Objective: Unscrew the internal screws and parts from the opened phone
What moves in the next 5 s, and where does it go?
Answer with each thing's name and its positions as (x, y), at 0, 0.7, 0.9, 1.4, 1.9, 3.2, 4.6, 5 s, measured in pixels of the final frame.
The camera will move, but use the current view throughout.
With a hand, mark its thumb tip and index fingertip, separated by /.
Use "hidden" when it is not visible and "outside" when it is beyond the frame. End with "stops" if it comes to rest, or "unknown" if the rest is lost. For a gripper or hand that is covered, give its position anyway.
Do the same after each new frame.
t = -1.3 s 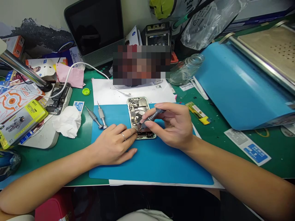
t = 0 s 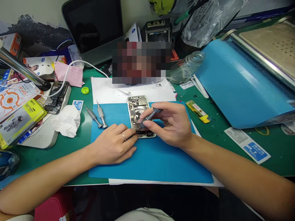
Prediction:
silver precision screwdriver: (150, 116) (150, 116) (150, 116) (150, 116) (152, 114) (154, 111) stops
left hand: (135, 148)/(138, 137) (136, 147)/(138, 136) (136, 147)/(138, 136) (137, 148)/(138, 136) (136, 147)/(138, 136) (122, 122)/(119, 114) (122, 123)/(120, 113) (122, 123)/(121, 113)
right hand: (144, 123)/(151, 109) (144, 123)/(151, 109) (145, 123)/(151, 109) (144, 123)/(152, 108) (145, 122)/(153, 106) (146, 118)/(157, 102) stops

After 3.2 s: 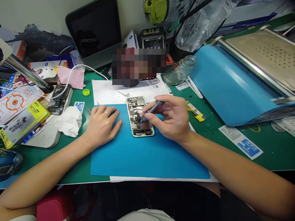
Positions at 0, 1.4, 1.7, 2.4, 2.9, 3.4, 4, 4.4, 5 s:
left hand: (122, 122)/(119, 114) (122, 123)/(120, 113) (122, 123)/(121, 113) (133, 139)/(134, 127) (135, 147)/(136, 130) (135, 148)/(135, 132) (136, 148)/(139, 132) (138, 152)/(141, 131) (139, 153)/(140, 129)

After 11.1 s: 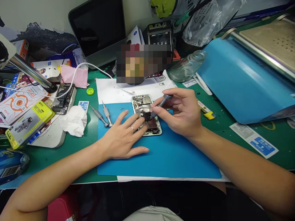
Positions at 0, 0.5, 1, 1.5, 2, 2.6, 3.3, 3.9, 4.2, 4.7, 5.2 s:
silver precision screwdriver: (161, 104) (160, 104) (160, 105) (159, 107) (158, 107) (164, 109) hidden hidden (87, 124) stops
silver precision screwdriver: (106, 112) (106, 112) (106, 112) (106, 112) (106, 112) (106, 112) (106, 112) hidden hidden hidden (175, 114)
left hand: (150, 151)/(147, 127) (151, 152)/(147, 127) (152, 154)/(145, 126) (151, 155)/(139, 130) (152, 153)/(140, 134) (151, 154)/(141, 133) (144, 160)/(141, 143) (144, 162)/(141, 143) (144, 162)/(141, 144) (144, 162)/(140, 144) (142, 158)/(138, 142)
right hand: (152, 109)/(161, 95) (152, 109)/(162, 95) (152, 109)/(161, 95) (151, 110)/(162, 97) (151, 110)/(164, 97) (155, 113)/(169, 98) (144, 121)/(131, 120) (94, 126)/(93, 127) (104, 121)/(99, 125) (112, 119)/(111, 122) (165, 118)/(186, 97)

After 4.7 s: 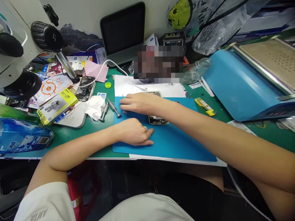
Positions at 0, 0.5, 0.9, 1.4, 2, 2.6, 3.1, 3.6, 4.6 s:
silver precision screwdriver: hidden (187, 98) (182, 97) (180, 100) (171, 105) (168, 105) stops
left hand: (153, 144)/(149, 131) (153, 140)/(149, 129) (153, 133)/(154, 123) (155, 133)/(155, 121) (155, 133)/(154, 120) (155, 133)/(154, 120) stops
right hand: (128, 107)/(126, 109) (177, 104)/(197, 83) (172, 104)/(191, 87) (174, 106)/(187, 89) (168, 110)/(180, 96) (163, 113)/(173, 99) (162, 112)/(175, 98) stops

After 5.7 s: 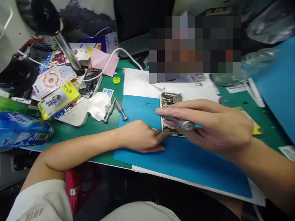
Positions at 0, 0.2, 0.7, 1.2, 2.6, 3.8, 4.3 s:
silver precision screwdriver: (136, 105) (130, 103) (124, 109) hidden (122, 100) stops
dark gray precision screwdriver: (120, 108) (120, 108) (120, 108) hidden (206, 112) (218, 101) (208, 107)

